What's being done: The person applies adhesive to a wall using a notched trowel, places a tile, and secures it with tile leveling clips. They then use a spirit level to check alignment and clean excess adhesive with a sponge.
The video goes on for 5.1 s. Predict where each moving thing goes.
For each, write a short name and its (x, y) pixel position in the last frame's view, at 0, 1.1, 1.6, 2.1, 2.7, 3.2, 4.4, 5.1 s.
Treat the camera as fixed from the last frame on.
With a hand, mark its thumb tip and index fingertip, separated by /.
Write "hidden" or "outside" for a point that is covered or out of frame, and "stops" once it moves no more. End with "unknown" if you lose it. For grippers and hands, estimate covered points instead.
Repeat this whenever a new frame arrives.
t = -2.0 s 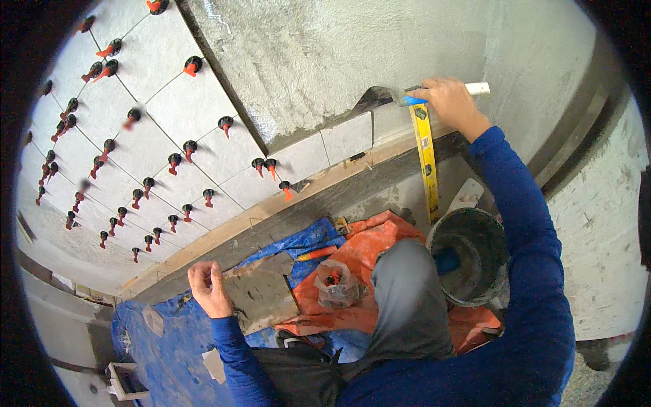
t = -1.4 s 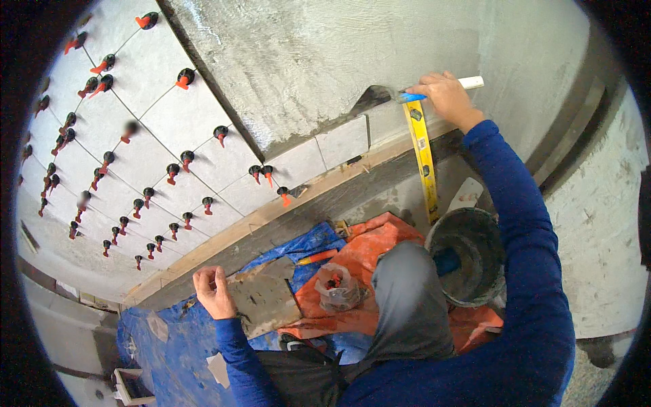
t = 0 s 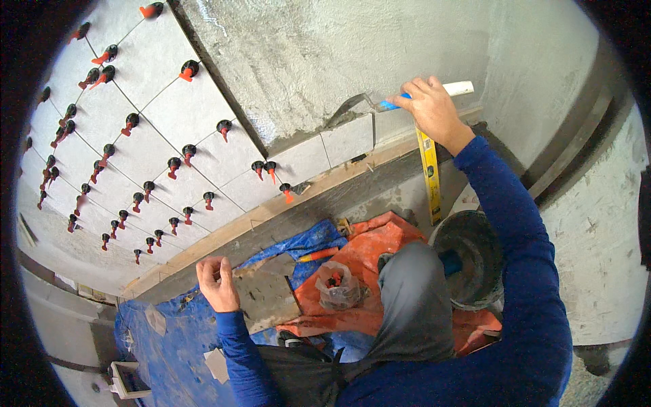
pointed trowel with blue and white handle: (394, 103) (414, 103) (418, 105) (406, 106) (388, 108) (396, 109) (416, 93) (415, 97)
right hand: (409, 105)/(394, 99) (427, 107)/(414, 96) (431, 111)/(421, 100) (423, 107)/(410, 97) (409, 107)/(394, 97) (410, 112)/(395, 101) (429, 90)/(415, 85) (430, 100)/(418, 91)

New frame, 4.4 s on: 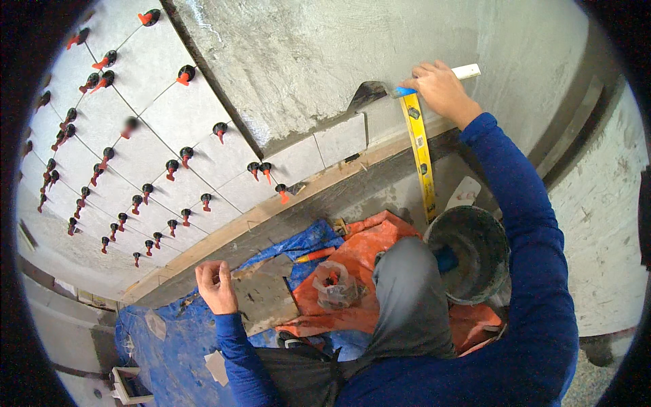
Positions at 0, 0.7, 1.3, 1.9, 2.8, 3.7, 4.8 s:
pointed trowel with blue and white handle: (406, 92) (406, 95) (396, 96) (392, 104) (262, 270) (278, 305) (293, 320)
left hand: (224, 263)/(222, 267) (224, 265)/(222, 267) (226, 264)/(224, 268) (220, 267)/(218, 270) (268, 283)/(283, 274) (282, 315)/(285, 313) (189, 287)/(192, 283)
right hand: (418, 88)/(405, 84) (420, 98)/(408, 90) (411, 101)/(397, 92) (403, 109)/(390, 97) (288, 287)/(281, 256) (302, 298)/(299, 290) (443, 256)/(448, 248)

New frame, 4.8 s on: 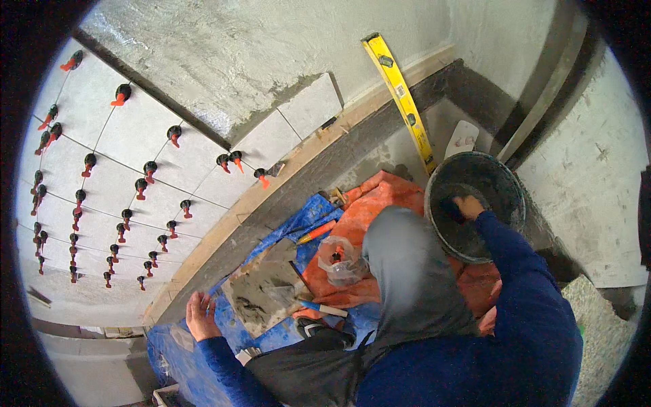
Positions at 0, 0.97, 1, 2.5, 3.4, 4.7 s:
blue sponge: (452, 209) (474, 202) (474, 203) (349, 92) (284, 130) (287, 126)
left hand: (193, 298)/(197, 292) (216, 287)/(220, 284) (217, 287)/(220, 284) (242, 301)/(238, 298) (244, 298)/(241, 295) (246, 297)/(242, 294)
right hand: (451, 209)/(456, 200) (468, 192)/(470, 190) (469, 191)/(470, 191) (343, 84)/(369, 89) (287, 128)/(306, 117) (279, 125)/(300, 114)

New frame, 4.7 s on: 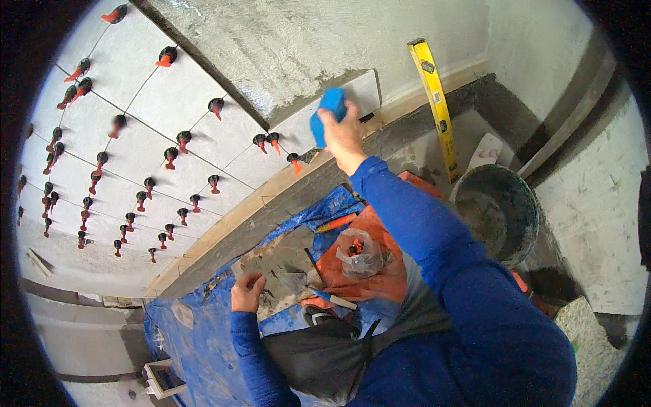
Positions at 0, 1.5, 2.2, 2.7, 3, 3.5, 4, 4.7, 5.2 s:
blue sponge: (329, 116) (334, 100) (350, 88) (292, 133) (314, 114) (488, 212) (468, 240) (484, 248) (484, 248)
left hand: (262, 279)/(258, 276) (261, 285)/(256, 281) (258, 290)/(254, 287) (259, 290)/(255, 285) (258, 289)/(254, 285) (259, 295)/(256, 291) (271, 278)/(268, 278) (349, 235)/(346, 235) (329, 263)/(325, 261)
right hand: (320, 113)/(340, 106) (333, 102)/(339, 89) (365, 76)/(366, 73) (302, 126)/(306, 113) (338, 103)/(337, 92) (492, 213)/(495, 202) (476, 244)/(476, 238) (492, 219)/(490, 207) (467, 170)/(470, 158)

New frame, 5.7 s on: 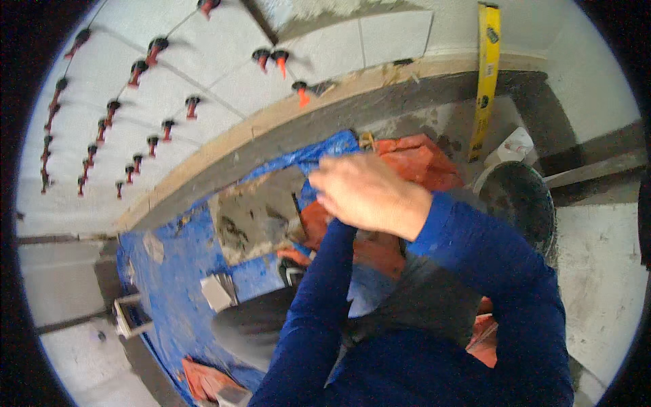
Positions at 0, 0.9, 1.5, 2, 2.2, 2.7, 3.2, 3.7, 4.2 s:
black and red tile leveling clip: hidden (340, 209) (329, 124) (363, 64) (370, 54) (368, 70) (373, 74) (370, 71) (369, 70)
left hand: (364, 200)/(362, 197) (331, 205)/(335, 199) (327, 128)/(324, 111) (354, 70)/(350, 65) (371, 59)/(373, 63) (363, 73)/(371, 77) stops
right hand: (320, 189)/(319, 177) (344, 185)/(338, 174) (344, 123)/(344, 120) (372, 72)/(375, 80) (378, 67)/(382, 70) (375, 77)/(379, 79) (374, 80)/(381, 82) (372, 80)/(379, 79) (369, 79)/(375, 77)

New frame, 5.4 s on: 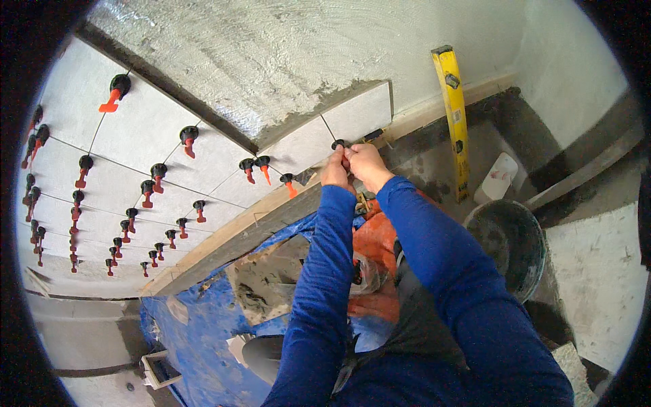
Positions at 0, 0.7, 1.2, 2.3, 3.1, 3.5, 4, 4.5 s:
right hand: (343, 151)/(342, 161) (373, 127)/(388, 119) (379, 129)/(392, 109) (341, 154)/(343, 157) stops

